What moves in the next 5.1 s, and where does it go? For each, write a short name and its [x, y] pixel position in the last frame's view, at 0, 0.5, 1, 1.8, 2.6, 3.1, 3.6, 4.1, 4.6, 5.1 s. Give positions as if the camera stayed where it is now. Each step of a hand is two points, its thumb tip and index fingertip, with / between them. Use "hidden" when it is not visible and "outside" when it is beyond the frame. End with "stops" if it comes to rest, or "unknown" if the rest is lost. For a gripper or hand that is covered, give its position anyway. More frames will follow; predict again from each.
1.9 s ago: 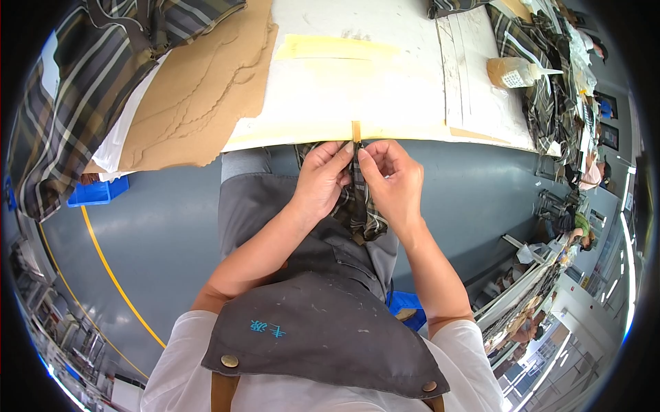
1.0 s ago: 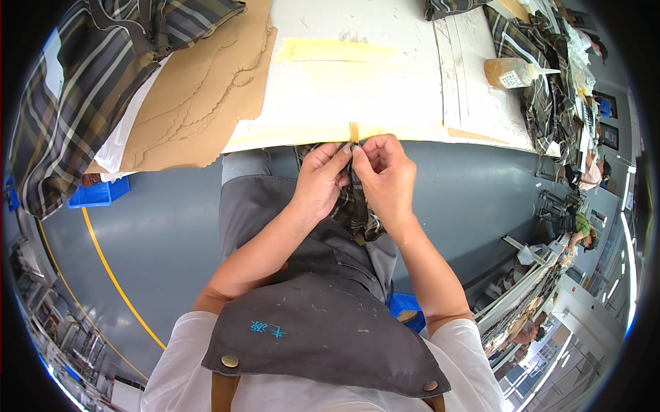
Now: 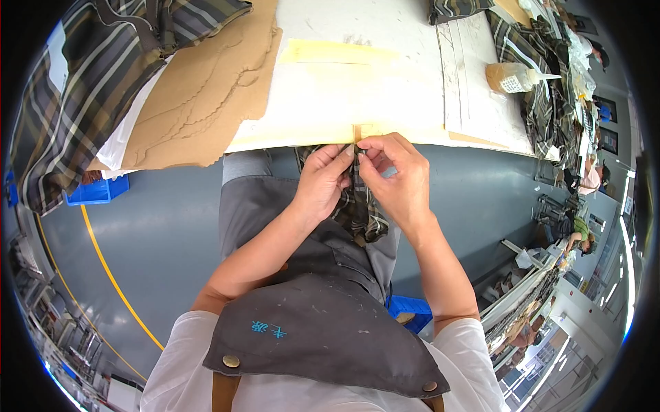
plaid fabric bag piece with zipper: [359, 201] [360, 199] [348, 198] [283, 161] [282, 173] [275, 172] [235, 160] [234, 155] [254, 162] [277, 153]
orange cord: hidden hidden hidden [500, 146] [489, 141] [482, 138] [491, 143] [485, 134] [477, 137] [472, 151]
left hand: [349, 150]/[358, 142] [349, 150]/[357, 141] [321, 139]/[328, 138] [246, 113]/[252, 103] [232, 147]/[239, 133] [229, 151]/[238, 131] [180, 143]/[188, 124] [175, 140]/[182, 125] [201, 143]/[209, 128] [229, 131]/[235, 117]
right hand: [366, 157]/[367, 145] [383, 151]/[386, 145] [449, 145]/[455, 128] [470, 131]/[480, 119] [484, 115]/[488, 106] [501, 131]/[501, 131] [491, 148]/[493, 144] [498, 135]/[500, 133] [486, 126]/[481, 124] [467, 140]/[461, 134]

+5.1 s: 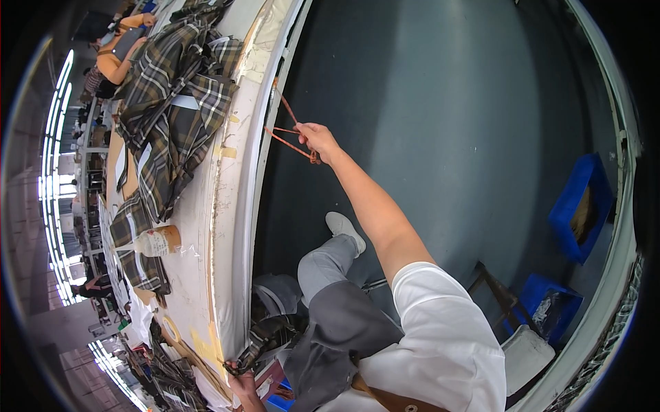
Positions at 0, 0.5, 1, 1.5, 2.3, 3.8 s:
plaid fabric bag piece with zipper: [266, 338] [266, 331] [271, 330] [258, 356] stops
orange cord: [297, 139] [299, 126] [256, 175] hidden hidden hidden
left hand: [228, 368]/[225, 362] [223, 360]/[223, 357] [237, 348]/[238, 342] [249, 347]/[248, 340] stops
right hand: [298, 127]/[293, 132] [309, 147]/[313, 136] [264, 267]/[258, 261] [243, 352]/[241, 348] stops

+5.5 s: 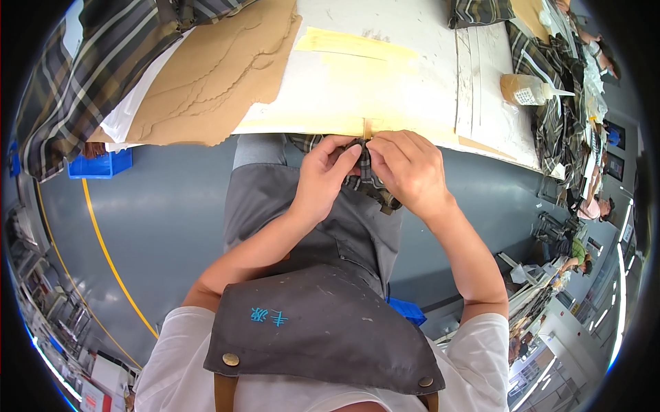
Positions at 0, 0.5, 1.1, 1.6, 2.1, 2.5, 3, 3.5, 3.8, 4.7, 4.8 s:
plaid fabric bag piece with zipper: [366, 180] [379, 186] [381, 187] [375, 182] [377, 185] [376, 185] [377, 185] [361, 169] [358, 169] [360, 177] [360, 176]
left hand: [357, 146]/[361, 142] [362, 158]/[356, 150] [358, 156]/[352, 154] [355, 156]/[351, 153] [356, 152]/[354, 147] [354, 147]/[354, 142] [358, 154]/[344, 158] [342, 148]/[351, 139] [352, 147]/[364, 139] [357, 134]/[368, 146] [360, 135]/[370, 146]
right hand: [379, 151]/[376, 144] [380, 149]/[381, 142] [380, 145]/[382, 140] [374, 148]/[379, 147] [373, 145]/[373, 147] [372, 145]/[373, 147] [374, 143]/[372, 147] [373, 142]/[371, 146] [369, 162]/[375, 158] [359, 195]/[368, 163] [360, 192]/[368, 163]

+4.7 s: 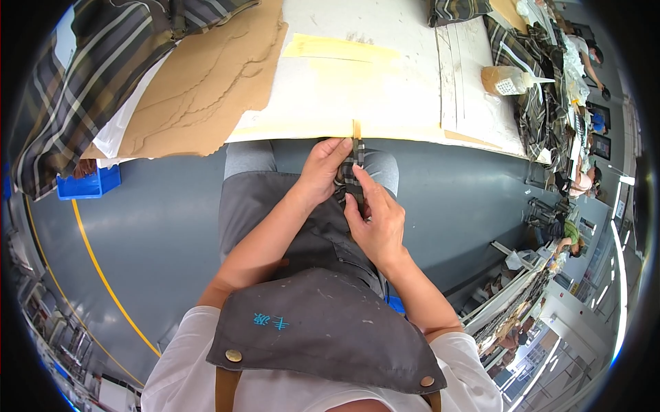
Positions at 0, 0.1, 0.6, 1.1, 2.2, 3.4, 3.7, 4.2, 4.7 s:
plaid fabric bag piece with zipper: [351, 180] [351, 180] [357, 188] [354, 188] [354, 187] [353, 184] [353, 182] [350, 185] [341, 208]
left hand: [345, 138]/[356, 149] [348, 139]/[359, 150] [348, 139]/[359, 136] [345, 142]/[355, 134] [345, 141]/[354, 136] [342, 138]/[354, 134] [345, 138]/[356, 135] [345, 136]/[355, 130] [336, 189]/[346, 188]
right hand: [352, 198]/[358, 166] [352, 196]/[358, 166] [363, 145]/[365, 149] [357, 144]/[364, 152] [356, 144]/[361, 149] [362, 132]/[358, 144] [360, 134]/[362, 143] [346, 149]/[358, 139] [348, 231]/[361, 211]

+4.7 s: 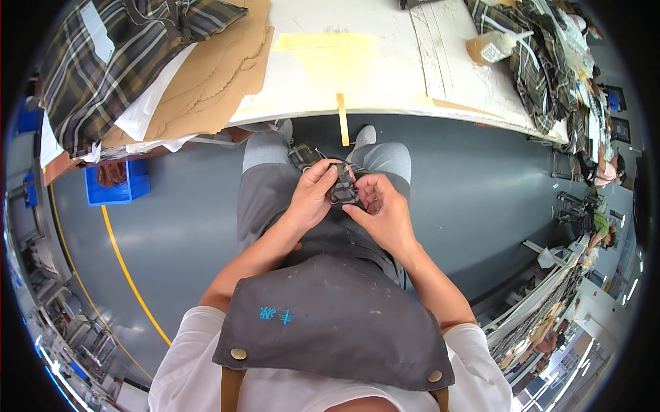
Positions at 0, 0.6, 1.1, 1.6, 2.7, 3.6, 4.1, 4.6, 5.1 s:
plaid fabric bag piece with zipper: [340, 185] [357, 219] [364, 217] [369, 197] [329, 90] [137, 14] [156, 17] [157, 17] [141, 2]
plaid fabric bag piece with zipper: [417, 3] [417, 3] [417, 3] [417, 3] [417, 3] [417, 3] [417, 3] outside outside
left hand: [336, 169]/[345, 167] [319, 227]/[333, 225] [325, 232]/[335, 229] [317, 188]/[313, 179] outside unknown
right hand: [348, 207]/[359, 186] [375, 232]/[379, 229] [378, 232]/[387, 226] [420, 191]/[426, 181] [342, 182]/[322, 181] [279, 144]/[253, 138] [413, 16]/[423, 11] [423, 2]/[436, 4] outside

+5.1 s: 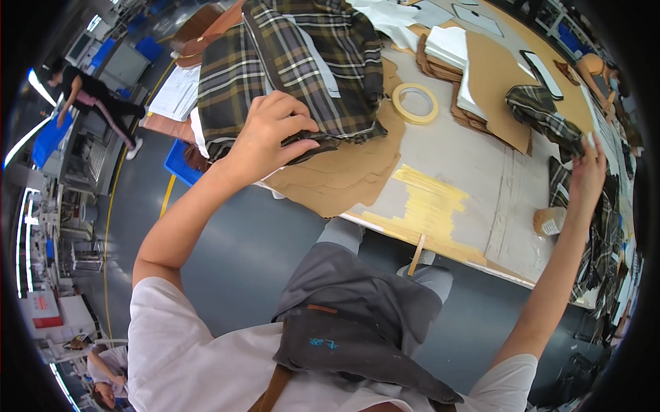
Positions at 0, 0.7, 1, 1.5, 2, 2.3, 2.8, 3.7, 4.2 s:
plaid fabric bag piece with zipper: [544, 118] [466, 364] [415, 404] [389, 391] [355, 374] [357, 369] [327, 329] [382, 350] [402, 347]
left hand: [309, 149]/[313, 131] [426, 330]/[450, 331] [397, 334]/[411, 325] [365, 352]/[388, 360] [322, 390]/[342, 409] [343, 351]/[365, 360] [297, 318]/[305, 309] [362, 325]/[378, 327] [382, 317]/[384, 326]
right hand: [584, 143]/[589, 133] [488, 349]/[506, 319] [448, 369]/[458, 364] [433, 357]/[451, 365] [403, 373]/[410, 386] [380, 376]/[389, 371] [399, 331]/[405, 334] [390, 325]/[403, 324] [398, 341]/[408, 328]

